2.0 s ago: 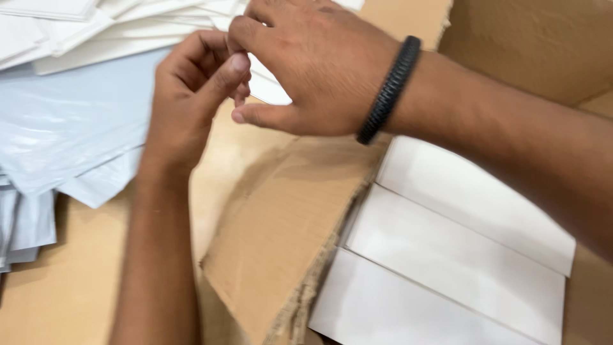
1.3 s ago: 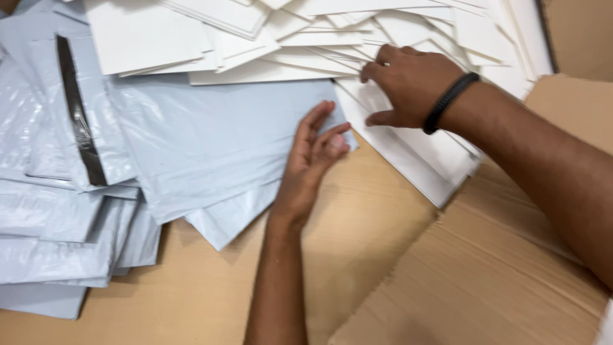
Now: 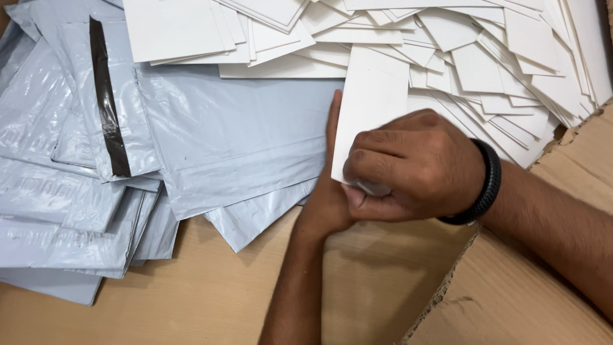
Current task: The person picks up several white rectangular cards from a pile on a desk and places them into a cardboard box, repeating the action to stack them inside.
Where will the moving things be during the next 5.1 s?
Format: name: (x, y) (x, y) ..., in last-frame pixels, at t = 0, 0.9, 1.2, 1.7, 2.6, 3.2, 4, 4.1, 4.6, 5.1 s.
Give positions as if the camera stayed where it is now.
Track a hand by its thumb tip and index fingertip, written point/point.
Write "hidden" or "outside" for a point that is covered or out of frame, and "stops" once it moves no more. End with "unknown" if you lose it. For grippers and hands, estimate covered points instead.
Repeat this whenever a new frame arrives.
white rectangular card: (372, 113) (301, 130) (297, 127) (301, 129) (311, 146) (272, 187) (225, 166) (218, 160) hidden hidden
white rectangular card: hidden hidden hidden hidden (339, 83) (319, 117) (339, 144) (332, 141) (304, 151) (310, 148)
left hand: (397, 189)/(352, 118) (367, 154)/(323, 98) (369, 153)/(319, 104) (372, 155)/(324, 106) (400, 165)/(312, 89) (337, 158)/(291, 96) (377, 177)/(313, 105) (372, 170)/(308, 100) (367, 167)/(307, 103) (380, 160)/(335, 109)
right hand: (342, 182)/(360, 174) (380, 177)/(338, 111) (401, 77)/(407, 52) (406, 74)/(414, 71) (363, 118)/(373, 113) (331, 195)/(333, 169) (415, 173)/(372, 102) (407, 174)/(365, 104) (386, 114)/(381, 70) (373, 79)/(376, 67)

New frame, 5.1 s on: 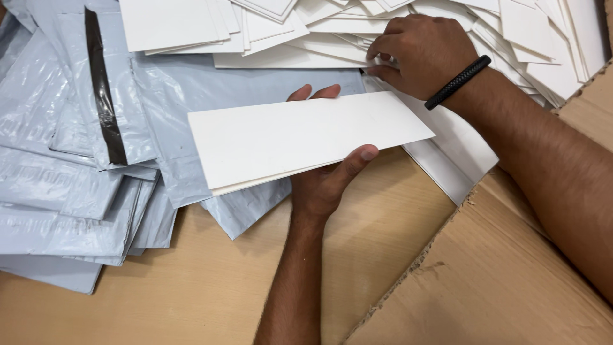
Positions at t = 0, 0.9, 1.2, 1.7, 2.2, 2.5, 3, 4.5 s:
white rectangular card: (308, 136) (307, 129) (308, 129) (277, 125) hidden hidden hidden hidden
white rectangular card: (330, 48) (328, 53) (325, 51) (297, 158) (297, 139) (282, 138) (286, 141) (286, 143)
left hand: (379, 148)/(334, 97) (376, 151)/(323, 95) (368, 145)/(319, 94) (385, 159)/(339, 100) (386, 165)/(321, 94) (389, 163)/(332, 100) (386, 156)/(336, 105) (386, 154)/(319, 101)
right hand: (373, 69)/(376, 56) (368, 85)/(369, 53) (368, 78)/(369, 69) (422, 157)/(394, 138) (393, 153)/(390, 126) (368, 104)/(362, 72) (350, 43)/(342, 17) (372, 24)/(377, 13)

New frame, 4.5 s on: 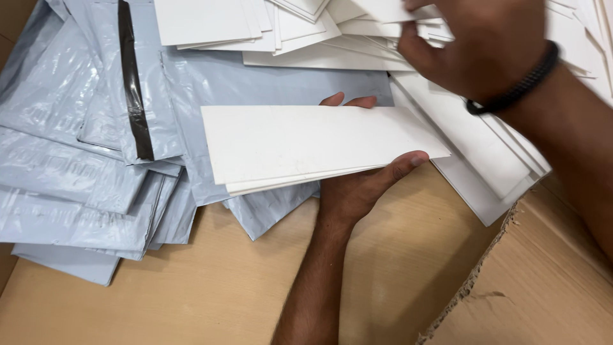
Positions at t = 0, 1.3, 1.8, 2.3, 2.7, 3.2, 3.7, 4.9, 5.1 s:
white rectangular card: (316, 141) (217, 146) hidden hidden hidden hidden hidden hidden hidden
white rectangular card: (388, 9) (340, 136) (321, 134) (306, 137) (324, 140) (331, 141) (318, 132) outside outside
left hand: (421, 159)/(353, 102) (386, 153)/(323, 97) (403, 165)/(333, 87) (400, 155)/(325, 87) (402, 170)/(339, 86) (409, 177)/(349, 79) (404, 171)/(340, 74) outside outside
right hand: (415, 26)/(422, 15) (411, 177)/(382, 97) (408, 183)/(364, 91) (403, 133)/(396, 63) (419, 182)/(376, 90) (418, 173)/(372, 83) (394, 177)/(342, 77) outside outside

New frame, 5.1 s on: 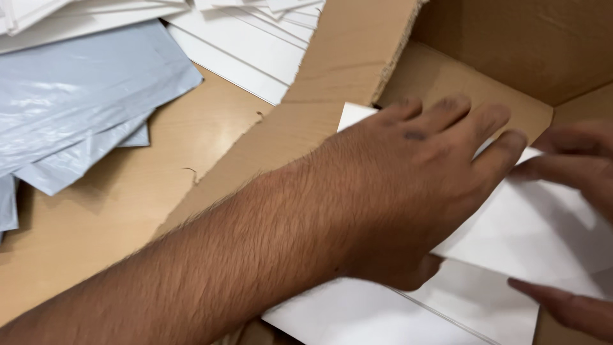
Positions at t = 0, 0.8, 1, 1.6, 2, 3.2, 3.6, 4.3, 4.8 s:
white rectangular card: (498, 220) outside outside outside outside hidden hidden hidden hidden
white rectangular card: hidden hidden hidden hidden hidden hidden hidden outside (140, 36)
left hand: (418, 253)/(505, 136) outside/(385, 300) outside/(373, 299) outside/(367, 302) outside/(344, 294) (117, 18)/outside (109, 9)/outside (153, 16)/(145, 5) (152, 19)/(141, 4)
right hand: (518, 267)/(524, 158) outside/(402, 319) outside/(408, 318) outside/(410, 329) outside/(385, 326) (206, 30)/outside outside (155, 0)/outside outside

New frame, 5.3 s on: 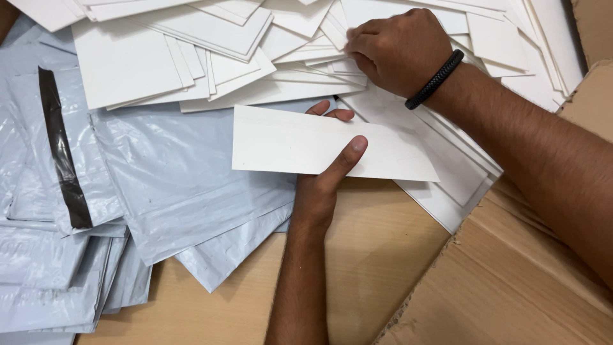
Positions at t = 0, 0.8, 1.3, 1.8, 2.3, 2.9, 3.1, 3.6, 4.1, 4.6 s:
white rectangular card: (328, 144) (331, 144) (332, 146) (255, 166) (185, 181) hidden hidden hidden hidden hidden
white rectangular card: (393, 13) (391, 27) (393, 24) (352, 124) (297, 146) (291, 154) (288, 153) (285, 151) (292, 151) (294, 146)
left hand: (364, 143)/(329, 106) (364, 146)/(331, 104) (364, 147)/(331, 105) (360, 146)/(336, 100) (340, 155)/(274, 102) (334, 153)/(268, 97) (337, 149)/(266, 99) (335, 144)/(275, 102) (346, 145)/(286, 102) (327, 138)/(294, 104)
right hand: (354, 53)/(353, 44) (372, 63)/(375, 58) (356, 77)/(348, 59) (281, 191)/(287, 173) (356, 105)/(402, 102) (372, 79)/(384, 47) (369, 92)/(371, 75) (362, 81)/(375, 40) outside (404, 85)/(396, 61)

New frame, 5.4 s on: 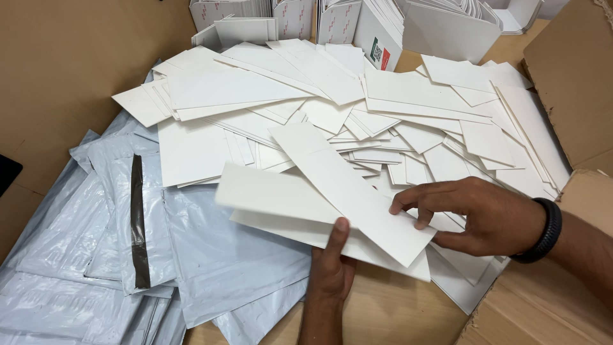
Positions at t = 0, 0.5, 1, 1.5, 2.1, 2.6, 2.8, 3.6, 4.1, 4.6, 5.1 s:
white rectangular card: (302, 204) (251, 198) hidden hidden hidden hidden hidden hidden hidden hidden hidden
white rectangular card: (347, 190) (316, 208) (329, 227) (309, 232) (346, 231) (345, 223) (343, 220) outside outside outside outside
left hand: (341, 221)/(340, 203) (362, 234)/(348, 195) (369, 241)/(343, 186) (376, 241)/(329, 183) (395, 267)/(350, 180) (390, 262)/(352, 182) (393, 263)/(375, 204) (387, 249)/(375, 190) outside outside outside
right hand: (436, 238)/(429, 228) (425, 252)/(385, 217) (404, 278)/(364, 210) (396, 216)/(379, 171) (422, 264)/(381, 187) (386, 269)/(357, 196) (382, 268)/(351, 185) outside outside outside outside

